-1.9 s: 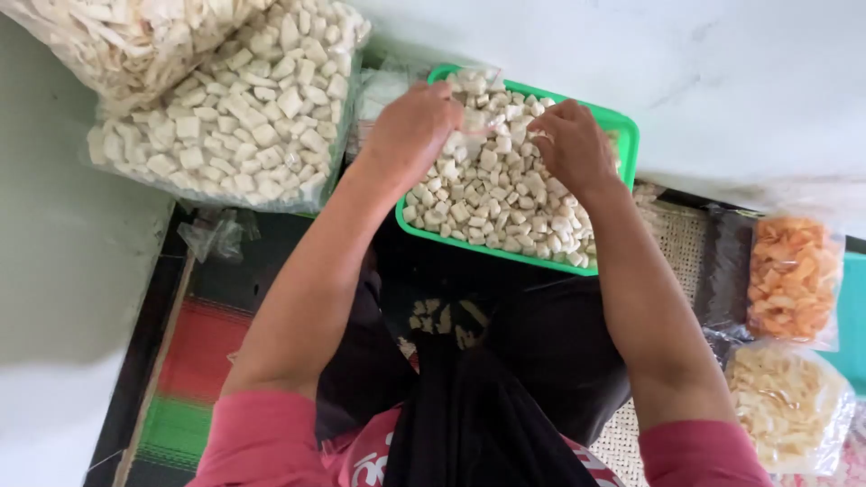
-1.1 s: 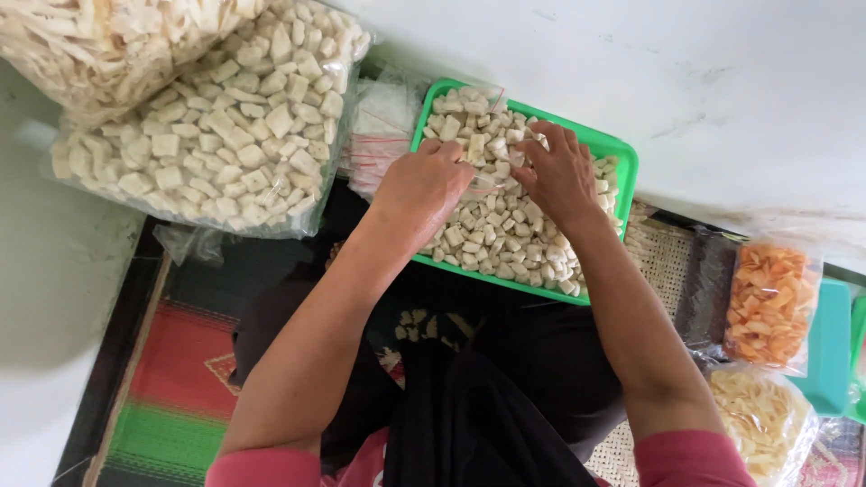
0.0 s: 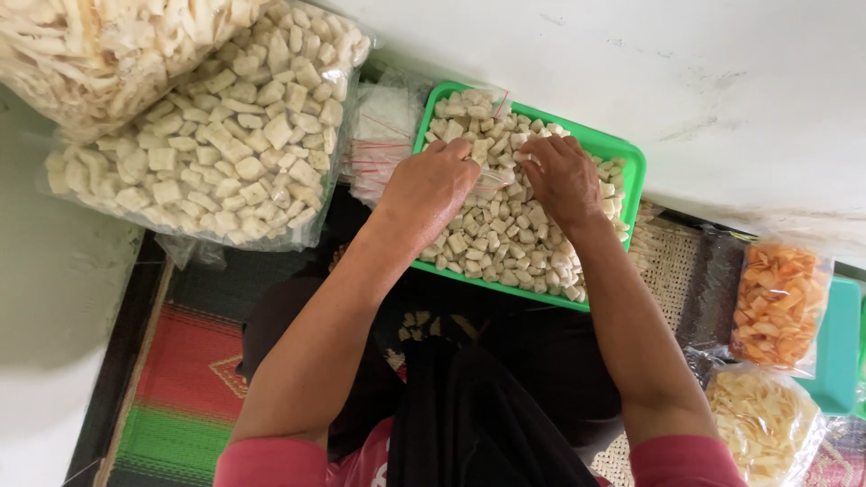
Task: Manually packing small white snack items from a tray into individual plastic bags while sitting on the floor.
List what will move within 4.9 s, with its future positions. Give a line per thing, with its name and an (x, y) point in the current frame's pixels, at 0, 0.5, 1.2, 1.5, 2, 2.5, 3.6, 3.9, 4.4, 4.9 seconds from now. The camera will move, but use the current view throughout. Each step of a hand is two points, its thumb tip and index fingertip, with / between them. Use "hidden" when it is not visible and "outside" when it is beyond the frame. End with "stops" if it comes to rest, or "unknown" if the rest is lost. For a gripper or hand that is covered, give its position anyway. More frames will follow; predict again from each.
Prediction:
small clear zip bag with red stripe: (492, 177) (491, 177) (492, 179) (489, 189) (491, 158) (489, 162) (503, 182) stops
left hand: (449, 181)/(456, 192) (450, 178)/(457, 189) (453, 179)/(467, 187) (466, 180)/(483, 186) (455, 165)/(472, 168) (448, 168)/(466, 175) (476, 184)/(482, 192) (476, 188)/(483, 186) stops
right hand: (524, 164)/(521, 149) (535, 151)/(545, 137) (500, 179)/(501, 172) (492, 191)/(496, 179) (517, 179)/(512, 167) (505, 193)/(500, 173) (513, 180)/(526, 163) (511, 183)/(508, 166) (520, 176)/(515, 168) (511, 193)/(509, 175)

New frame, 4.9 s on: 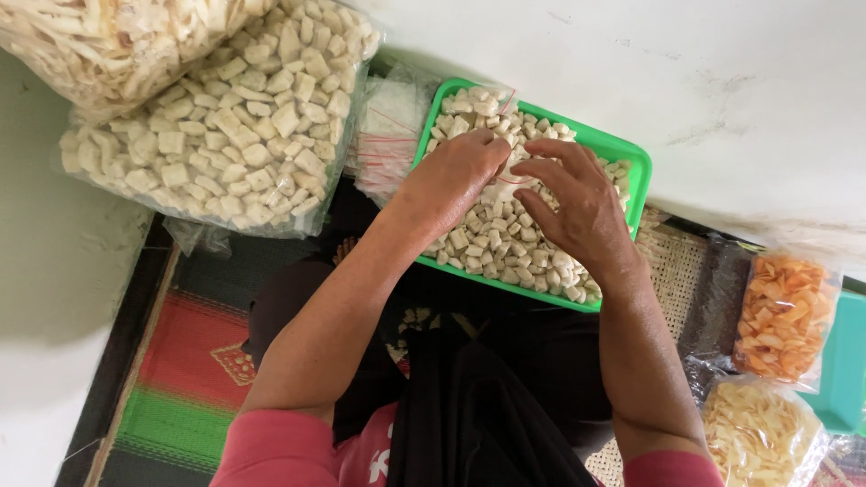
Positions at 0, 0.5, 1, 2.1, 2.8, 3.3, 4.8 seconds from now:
small clear zip bag with red stripe: (507, 183) (508, 185) (514, 177) (512, 177) (503, 178) (493, 154) (495, 180)
left hand: (484, 185)/(490, 175) (482, 181)/(497, 178) (486, 181)/(494, 176) (488, 184)/(484, 173) (463, 177)/(488, 174) (455, 160)/(471, 152) (477, 189)/(487, 177)
right hand: (514, 187)/(512, 170) (512, 194)/(515, 193) (523, 192)/(536, 141) (503, 201)/(512, 212) (508, 177)/(504, 172) (488, 191)/(492, 174) (529, 166)/(513, 175)

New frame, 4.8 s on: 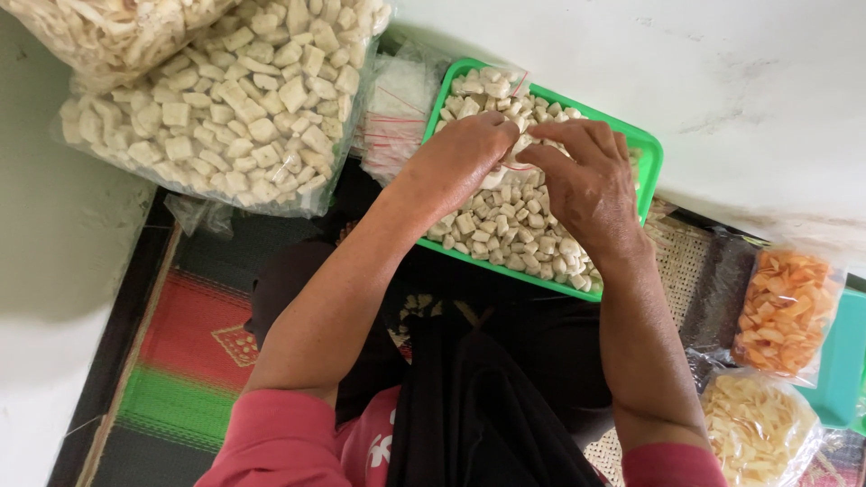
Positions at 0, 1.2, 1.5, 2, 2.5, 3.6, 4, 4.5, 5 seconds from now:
small clear zip bag with red stripe: (506, 164) (508, 164) (498, 140) (496, 135) (497, 140) (502, 147) (501, 155) (495, 159) (504, 157)
white snack piece: hidden hidden hidden hidden hidden (545, 132) (511, 140) hidden hidden
left hand: (487, 173)/(498, 160) (490, 168)/(497, 159) (455, 139)/(472, 144) (458, 136)/(472, 138) (456, 137)/(472, 143) (458, 141)/(476, 146) (479, 156)/(489, 145) (485, 149)/(498, 147) (486, 150)/(496, 138)
right hand: (542, 149)/(526, 158) (559, 171)/(516, 170) (557, 140)/(536, 141) (525, 157)/(522, 149) (514, 165)/(515, 152) (548, 136)/(551, 124) (526, 142)/(517, 134) (516, 140)/(513, 153) (524, 171)/(527, 143)

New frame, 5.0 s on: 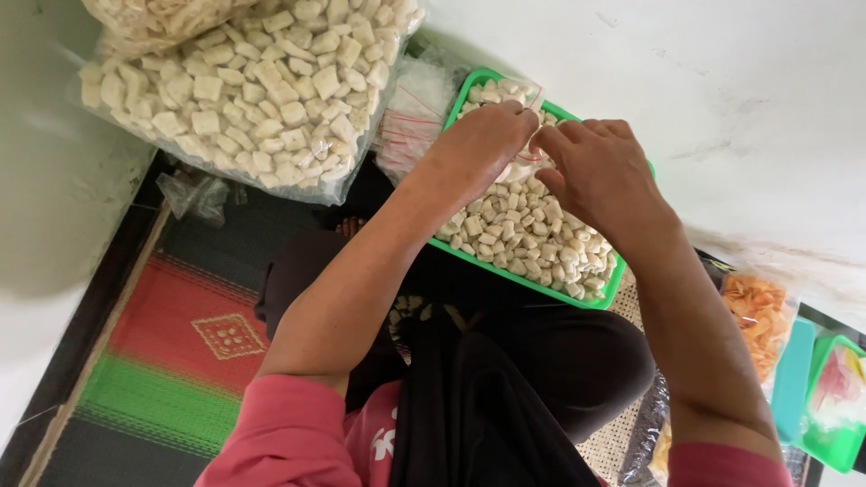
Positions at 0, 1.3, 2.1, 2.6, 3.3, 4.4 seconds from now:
small clear zip bag with red stripe: (522, 162) (523, 136) (535, 139) (537, 148) (536, 163) (534, 166)
left hand: (505, 155)/(517, 144) (475, 132)/(502, 132) (495, 136)/(512, 137) (513, 145)/(515, 134) (522, 147)/(526, 151) (520, 146)/(524, 162)
right hand: (541, 177)/(546, 151) (588, 131)/(576, 131) (569, 140)/(569, 129) (611, 127)/(612, 115) (599, 137)/(599, 129) (557, 162)/(558, 151)

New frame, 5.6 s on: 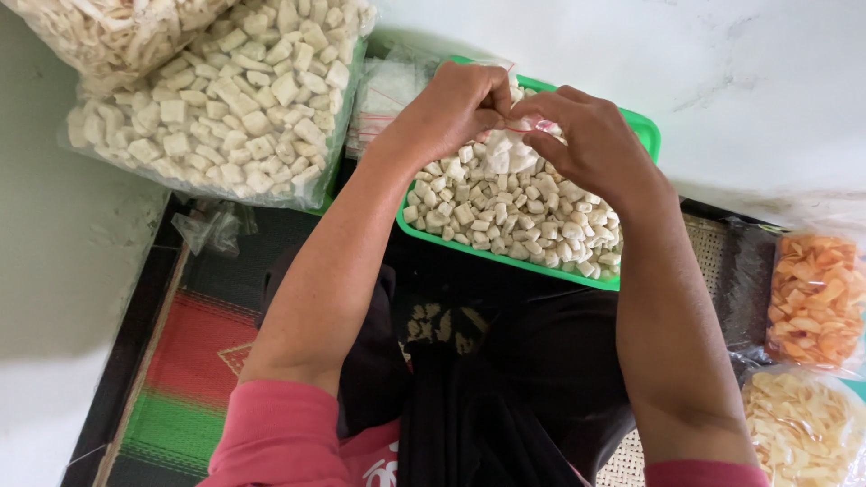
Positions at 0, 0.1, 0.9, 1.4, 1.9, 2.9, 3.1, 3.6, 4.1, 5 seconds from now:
small clear zip bag with red stripe: (510, 147) (509, 149) (499, 152) (498, 155) (499, 164) (499, 153) (495, 155) (494, 162) (498, 167) (492, 169)
left hand: (504, 119)/(504, 120) (502, 121)/(501, 123) (489, 120)/(498, 125) (489, 121)/(498, 123) (510, 131)/(521, 106) (517, 113)/(514, 115) (510, 123)/(502, 126) (507, 132)/(499, 139) (507, 135)/(500, 140) (510, 142)/(501, 143)
right hand: (526, 137)/(511, 115) (525, 137)/(512, 117) (539, 140)/(520, 131) (514, 146)/(515, 134) (517, 128)/(518, 130) (523, 123)/(525, 126) (519, 126)/(520, 131) (509, 137)/(514, 139) stops

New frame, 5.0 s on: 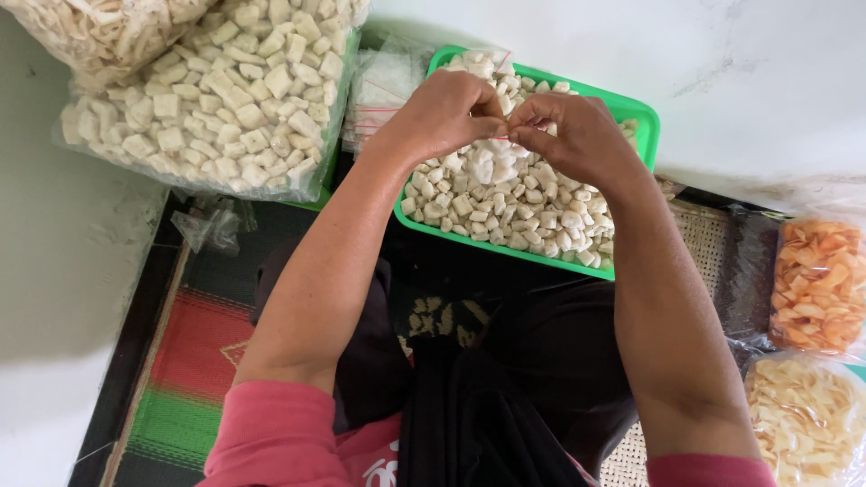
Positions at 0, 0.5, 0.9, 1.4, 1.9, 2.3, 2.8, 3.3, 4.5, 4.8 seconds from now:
small clear zip bag with red stripe: (490, 160) (500, 163) (634, 142) (722, 255) (695, 290) (673, 285) (640, 281) hidden hidden hidden
left hand: (508, 132)/(498, 134) (516, 130)/(498, 137) (505, 112)/(512, 99) (481, 123)/(492, 111) (469, 128)/(475, 117) (473, 130)/(483, 120) (480, 123)/(485, 111) (457, 61)/(459, 48) outside outside
right hand: (512, 134)/(511, 135) (522, 137)/(520, 137) (666, 119)/(665, 126) (750, 248)/(747, 253) (720, 291)/(711, 291) (702, 288)/(690, 284) (668, 274)/(656, 275) (739, 199)/(732, 193) (397, 66)/(408, 65) (427, 53)/(424, 60)

